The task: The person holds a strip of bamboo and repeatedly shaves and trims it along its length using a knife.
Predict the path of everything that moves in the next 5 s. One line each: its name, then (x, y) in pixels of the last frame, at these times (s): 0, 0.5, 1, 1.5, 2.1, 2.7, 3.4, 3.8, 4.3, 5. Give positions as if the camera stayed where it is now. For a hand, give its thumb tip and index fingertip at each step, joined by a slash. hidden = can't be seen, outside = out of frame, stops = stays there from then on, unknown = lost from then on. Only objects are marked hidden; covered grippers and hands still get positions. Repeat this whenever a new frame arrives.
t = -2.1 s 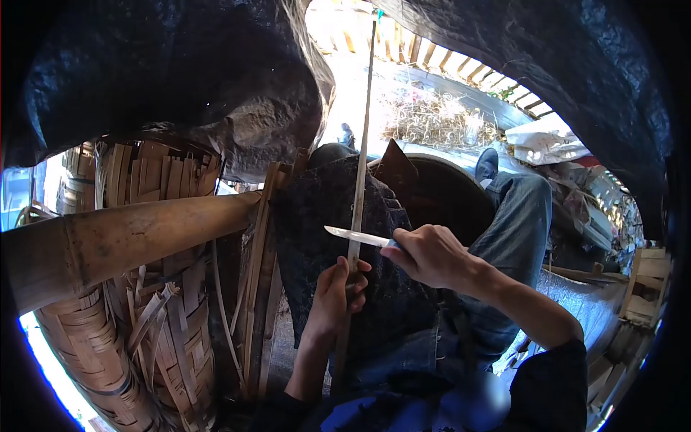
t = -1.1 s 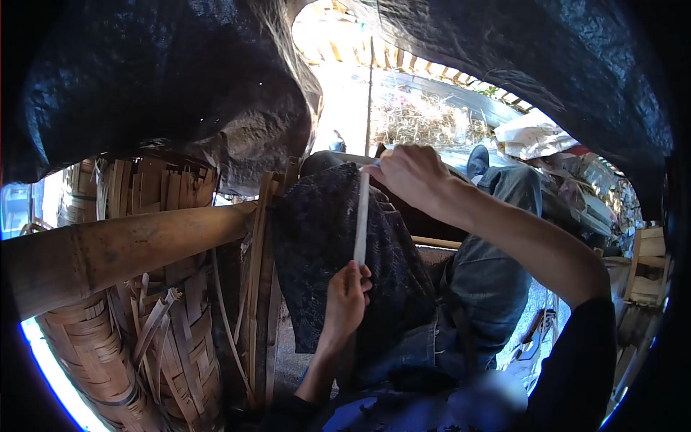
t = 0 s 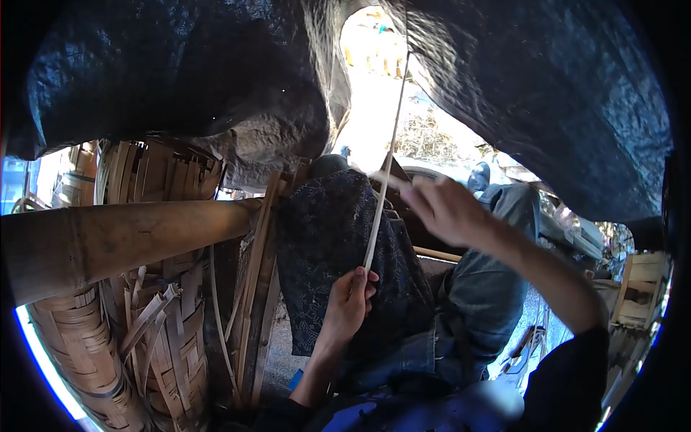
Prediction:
long thin bamboo strip: (378, 216) (372, 220) (372, 218) (365, 218) (359, 215) (366, 219) (368, 215) (372, 220) (373, 226) (359, 222)
knife with blue handle: (397, 184) (391, 254) (387, 242) (391, 182) (374, 237) (376, 175) (381, 225) (380, 194) (392, 201) (382, 242)
left hand: (359, 268)/(374, 281) (367, 267)/(373, 277) (371, 269)/(375, 279) (349, 268)/(368, 279) (346, 265)/(364, 282) (353, 268)/(368, 284) (358, 269)/(370, 284) (357, 271)/(372, 281) (358, 271)/(373, 281) (345, 266)/(365, 285)
right hand: (404, 198)/(420, 202) (395, 264)/(425, 266) (396, 249)/(422, 251) (397, 190)/(412, 207) (376, 247)/(402, 242) (381, 182)/(402, 197) (384, 236)/(411, 238) (392, 205)/(419, 219) (397, 209)/(423, 223) (384, 253)/(405, 250)

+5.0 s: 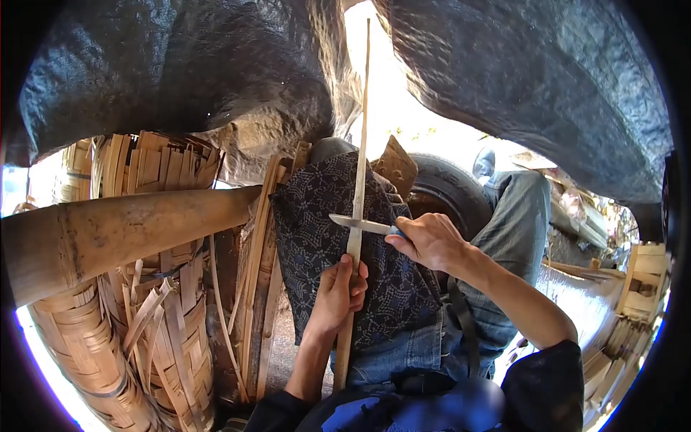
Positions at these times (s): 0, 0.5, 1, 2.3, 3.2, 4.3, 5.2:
long thin bamboo strip: (357, 207) (350, 204) (330, 210) (358, 204) (335, 201) (350, 199) (350, 205)
knife with blue handle: (383, 229) (384, 134) (356, 242) (379, 228) (362, 224) (367, 219) (358, 178)
left hand: (344, 254)/(365, 274) (337, 255)/(356, 277) (320, 254)/(323, 275) (349, 254)/(366, 269) (325, 255)/(327, 272) (339, 251)/(357, 263) (338, 250)/(358, 262)
right hand: (385, 240)/(408, 237) (389, 141)/(403, 158) (362, 256)/(384, 240) (381, 239)/(407, 241) (368, 233)/(390, 233) (367, 225)/(393, 230) (356, 182)/(383, 189)

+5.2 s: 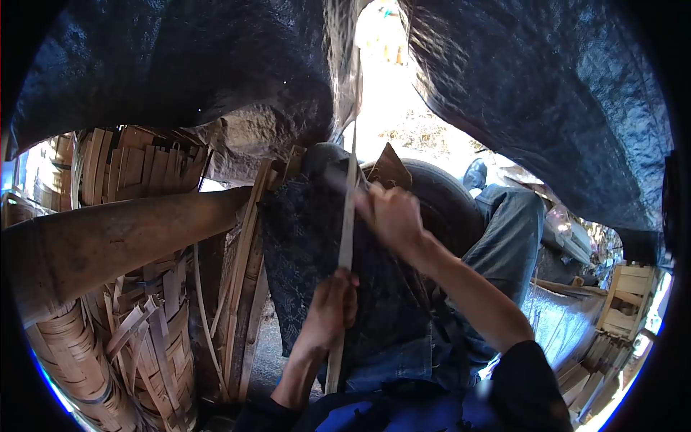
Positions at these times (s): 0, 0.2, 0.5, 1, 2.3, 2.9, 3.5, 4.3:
long thin bamboo strip: (348, 221) (358, 218) (361, 213) (369, 222) (361, 230) (364, 224) (356, 236) (367, 235)
knife with blue handle: (355, 190) (371, 132) (370, 231) (382, 176) (386, 184) (382, 258) (374, 223) (402, 167)
left hand: (333, 268)/(353, 280) (339, 271)/(359, 283) (340, 268)/(362, 275) (357, 279)/(367, 283) (342, 278)/(352, 299) (354, 275)/(371, 286) (349, 273)/(362, 286) (356, 282)/(369, 294)
right hand: (354, 196)/(379, 203) (376, 141)/(390, 163) (376, 235)/(399, 245) (382, 183)/(412, 212) (386, 194)/(402, 205) (394, 265)/(412, 269) (378, 233)/(401, 238) (407, 180)/(422, 203)

